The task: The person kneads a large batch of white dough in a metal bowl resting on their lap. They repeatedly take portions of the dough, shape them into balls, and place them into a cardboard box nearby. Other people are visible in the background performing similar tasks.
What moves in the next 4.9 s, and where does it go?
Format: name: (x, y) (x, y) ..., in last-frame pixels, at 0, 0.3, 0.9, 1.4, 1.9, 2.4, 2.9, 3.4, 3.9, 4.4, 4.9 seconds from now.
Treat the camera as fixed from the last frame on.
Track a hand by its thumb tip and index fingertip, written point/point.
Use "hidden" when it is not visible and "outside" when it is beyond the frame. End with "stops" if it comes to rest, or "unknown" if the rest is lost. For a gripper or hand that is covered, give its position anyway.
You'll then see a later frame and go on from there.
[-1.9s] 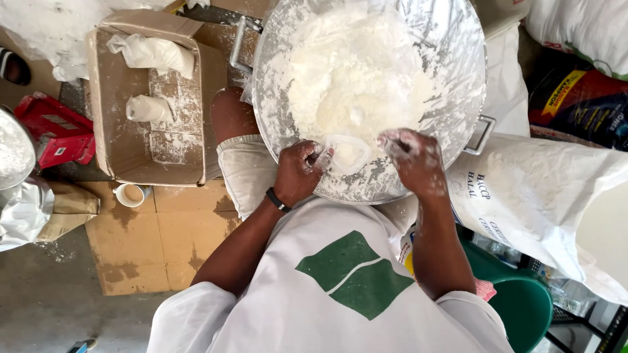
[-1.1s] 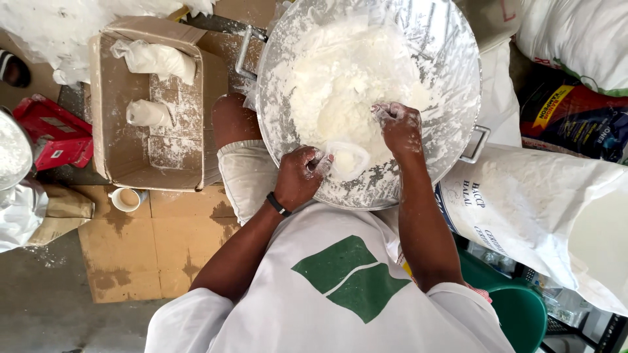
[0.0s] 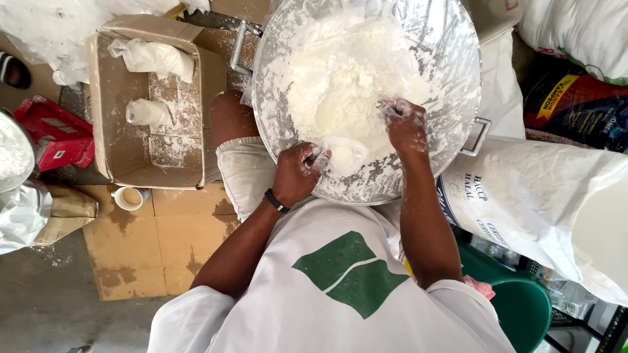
small clear plastic bag: (342, 156) (344, 156) (351, 154) (360, 158) (354, 151) (351, 155) (348, 153) stops
small spoon: (371, 104) (374, 154) (391, 144) (369, 127) (382, 152) (375, 133) (369, 117) (379, 135) (361, 103) (376, 141) (351, 108)
left hand: (327, 155)/(317, 165) (327, 155)/(317, 164) (326, 165)/(322, 173) (360, 154)/(345, 137) (355, 128)/(349, 126) (329, 164)/(329, 161) (329, 159)/(328, 161) (331, 152)/(327, 162) (327, 162)/(321, 164) (326, 154)/(320, 164) (325, 164)/(323, 167)
right hand: (392, 116)/(392, 119) (387, 155)/(384, 152) (401, 150)/(398, 149) (384, 135)/(381, 137) (398, 160)/(392, 156) (389, 140)/(388, 143) (384, 125)/(378, 122) (397, 139)/(396, 138) (374, 114)/(373, 116) (393, 144)/(395, 143) (362, 117)/(360, 115)

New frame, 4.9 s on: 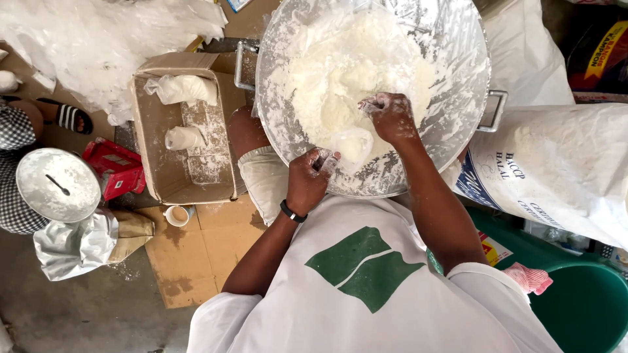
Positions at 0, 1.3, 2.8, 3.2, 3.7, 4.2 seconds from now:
small spoon: (353, 104) (382, 117) (389, 124) (368, 97) (378, 145) (379, 139)
left hand: (333, 162)/(331, 165) (331, 156)/(329, 164) (335, 147)/(328, 163) (326, 148)/(320, 164) (323, 149)/(319, 160) (345, 155)/(333, 156)
right hand: (366, 110)/(364, 109) (398, 118)/(392, 117) (410, 127)/(407, 126) (383, 104)/(381, 103) (396, 150)/(400, 149) (396, 137)/(392, 138)

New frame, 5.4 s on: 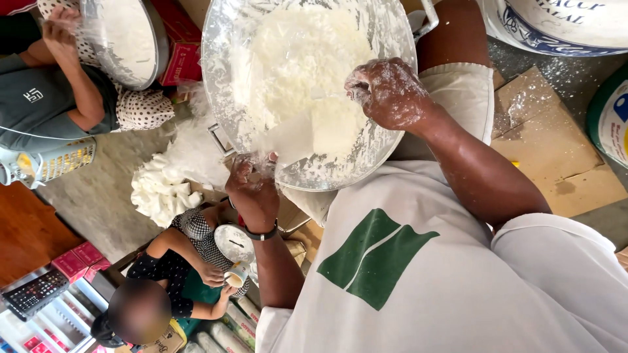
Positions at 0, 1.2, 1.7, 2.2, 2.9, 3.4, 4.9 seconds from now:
small clear plastic bag: (289, 140) (274, 155) stops
small spoon: (330, 96) (297, 99) (288, 135) (319, 87) (280, 133) (306, 100) (284, 141)
left hand: (260, 173)/(254, 164) (267, 157)/(259, 162) (267, 157)/(266, 163) (266, 166)/(268, 173) (269, 164)/(276, 168) (271, 165)/(278, 171) (266, 164)/(271, 167)
right hand: (355, 89)/(350, 90) (315, 97)/(313, 95) (304, 132)/(309, 132) (331, 85)/(331, 83) (288, 122)/(291, 121) (315, 95)/(314, 94) (290, 130)/(294, 125)

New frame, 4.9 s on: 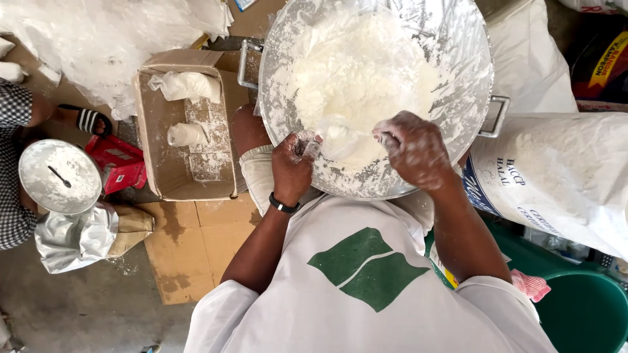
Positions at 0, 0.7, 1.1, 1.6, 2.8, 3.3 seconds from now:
small clear plastic bag: (338, 138) (361, 139) (344, 146) (363, 148) (340, 141) (339, 142)
small spoon: (357, 132) (399, 127) (418, 132) (386, 108) (368, 100) (362, 136)
left hand: (317, 137)/(316, 143) (348, 135)/(347, 112) (328, 147)/(318, 153) (354, 152)/(340, 154) (325, 142)/(319, 150) (322, 139)/(320, 142)
right hand: (380, 131)/(377, 128) (415, 134)/(411, 130) (433, 142)/(429, 144) (397, 117)/(395, 119) (379, 104)/(377, 103) (380, 137)/(377, 136)

